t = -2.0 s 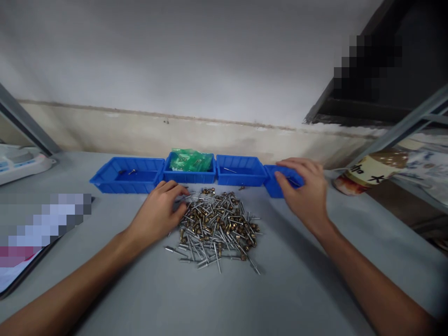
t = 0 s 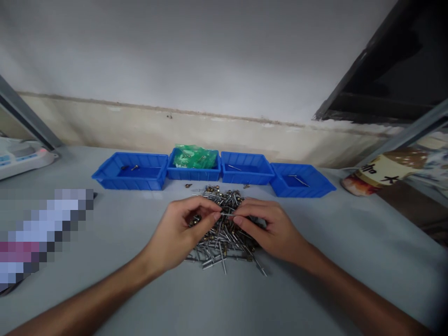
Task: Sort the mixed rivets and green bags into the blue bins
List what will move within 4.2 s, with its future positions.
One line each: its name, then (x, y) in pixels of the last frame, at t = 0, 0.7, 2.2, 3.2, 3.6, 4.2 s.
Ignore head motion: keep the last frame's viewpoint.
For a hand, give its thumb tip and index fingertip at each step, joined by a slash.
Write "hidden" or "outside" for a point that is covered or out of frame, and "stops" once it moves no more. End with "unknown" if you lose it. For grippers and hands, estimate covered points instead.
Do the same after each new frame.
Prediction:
brass screw: (247, 187) (247, 187) (253, 194) (226, 222) (225, 222) hidden
left hand: (221, 214)/(222, 215) (199, 199)/(203, 186) (196, 201)/(201, 195) (224, 221)/(226, 221) (224, 226)/(227, 224) (155, 165)/(151, 162)
right hand: (235, 218)/(234, 227) (263, 175)/(251, 176) (254, 196)/(251, 197) (230, 222)/(228, 222) (230, 222)/(227, 223) (245, 211)/(240, 210)

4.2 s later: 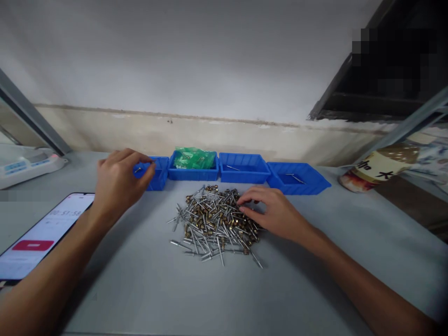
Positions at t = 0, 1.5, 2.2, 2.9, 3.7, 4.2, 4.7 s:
silver rivet: hidden (220, 215) (289, 161) hidden hidden hidden hidden
silver rivet: hidden hidden hidden hidden (222, 216) (285, 168) hidden
left hand: (156, 166)/(153, 164) (220, 225)/(212, 230) (205, 211)/(209, 210) (204, 206)/(206, 210) (213, 218)/(216, 220) (193, 200)/(197, 200) (179, 198)/(191, 194)
right hand: (242, 207)/(237, 207) (228, 218)/(226, 217) (296, 161)/(295, 158) (243, 201)/(237, 201) (229, 219)/(227, 217) (289, 169)/(287, 163) (261, 188)/(254, 186)

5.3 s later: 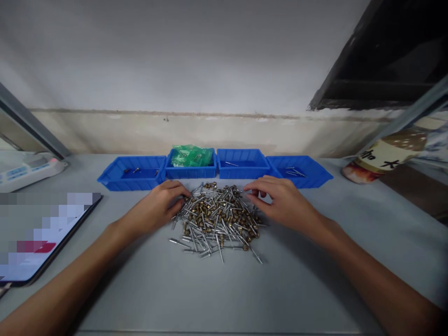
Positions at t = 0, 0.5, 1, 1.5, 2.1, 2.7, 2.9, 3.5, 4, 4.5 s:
brass screw: hidden (187, 201) (195, 200) (167, 175) hidden hidden hidden hidden hidden hidden
brass screw: hidden hidden hidden hidden hidden hidden hidden (218, 221) (209, 209) (169, 173)
left hand: (184, 201)/(193, 199) (185, 200)/(185, 203) (193, 201)/(194, 199) (166, 178)/(168, 174) (149, 167)/(152, 160) (192, 199)/(198, 199) (195, 202)/(202, 201) (214, 220)/(215, 228) (203, 208)/(206, 215) (165, 176)/(167, 177)
right hand: (250, 196)/(243, 194) (245, 200)/(238, 199) (243, 200)/(236, 195) (242, 198)/(235, 197) (242, 198)/(236, 197) (243, 196)/(237, 195) (241, 195)/(236, 194) (225, 221)/(219, 222) (233, 204)/(227, 205) (246, 198)/(237, 195)

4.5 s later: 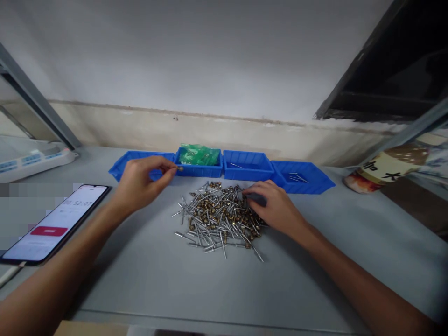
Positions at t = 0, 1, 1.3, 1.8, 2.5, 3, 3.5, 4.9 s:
brass screw: hidden hidden hidden (228, 211) (218, 202) hidden hidden hidden
left hand: (175, 171)/(177, 172) (196, 192)/(200, 194) (214, 205)/(221, 196) (224, 209)/(226, 214) (213, 202)/(215, 204) (158, 158)/(157, 153) (207, 199)/(211, 203) (207, 202)/(209, 199)
right hand: (250, 199)/(242, 195) (246, 197)/(241, 198) (239, 201)/(237, 199) (233, 213)/(233, 213) (240, 202)/(237, 201) (259, 198)/(250, 196) (248, 198)/(242, 200) (274, 177)/(271, 178)

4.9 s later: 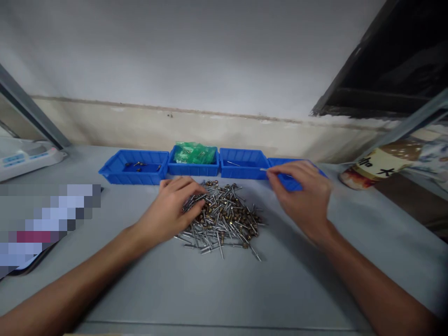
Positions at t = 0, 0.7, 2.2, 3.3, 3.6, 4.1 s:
silver rivet: hidden hidden hidden (186, 192) (187, 192) (208, 201)
left hand: (203, 201)/(205, 198) (180, 201)/(183, 203) (207, 205)/(210, 209) (179, 203)/(181, 207) (182, 196)/(181, 200) (207, 202)/(206, 201)
right hand: (272, 173)/(268, 174) (256, 181)/(254, 183) (241, 185)/(243, 191) (238, 195)/(234, 198) (236, 197)/(232, 200) (223, 214)/(217, 212)

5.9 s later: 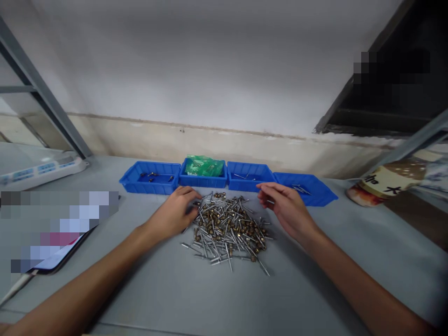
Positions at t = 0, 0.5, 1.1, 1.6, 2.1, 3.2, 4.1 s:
brass screw: hidden hidden (226, 216) (227, 221) (229, 228) (229, 231) hidden
left hand: (195, 206)/(204, 201) (200, 203)/(201, 205) (225, 217)/(221, 217) (229, 227)/(226, 223) (231, 235)/(224, 229) (228, 233)/(226, 236) (174, 175)/(172, 170)
right hand: (261, 187)/(257, 188) (243, 206)/(238, 209) (232, 218)/(226, 227) (233, 220)/(230, 226) (230, 223)/(228, 227) (227, 234)/(231, 232) (251, 210)/(247, 208)

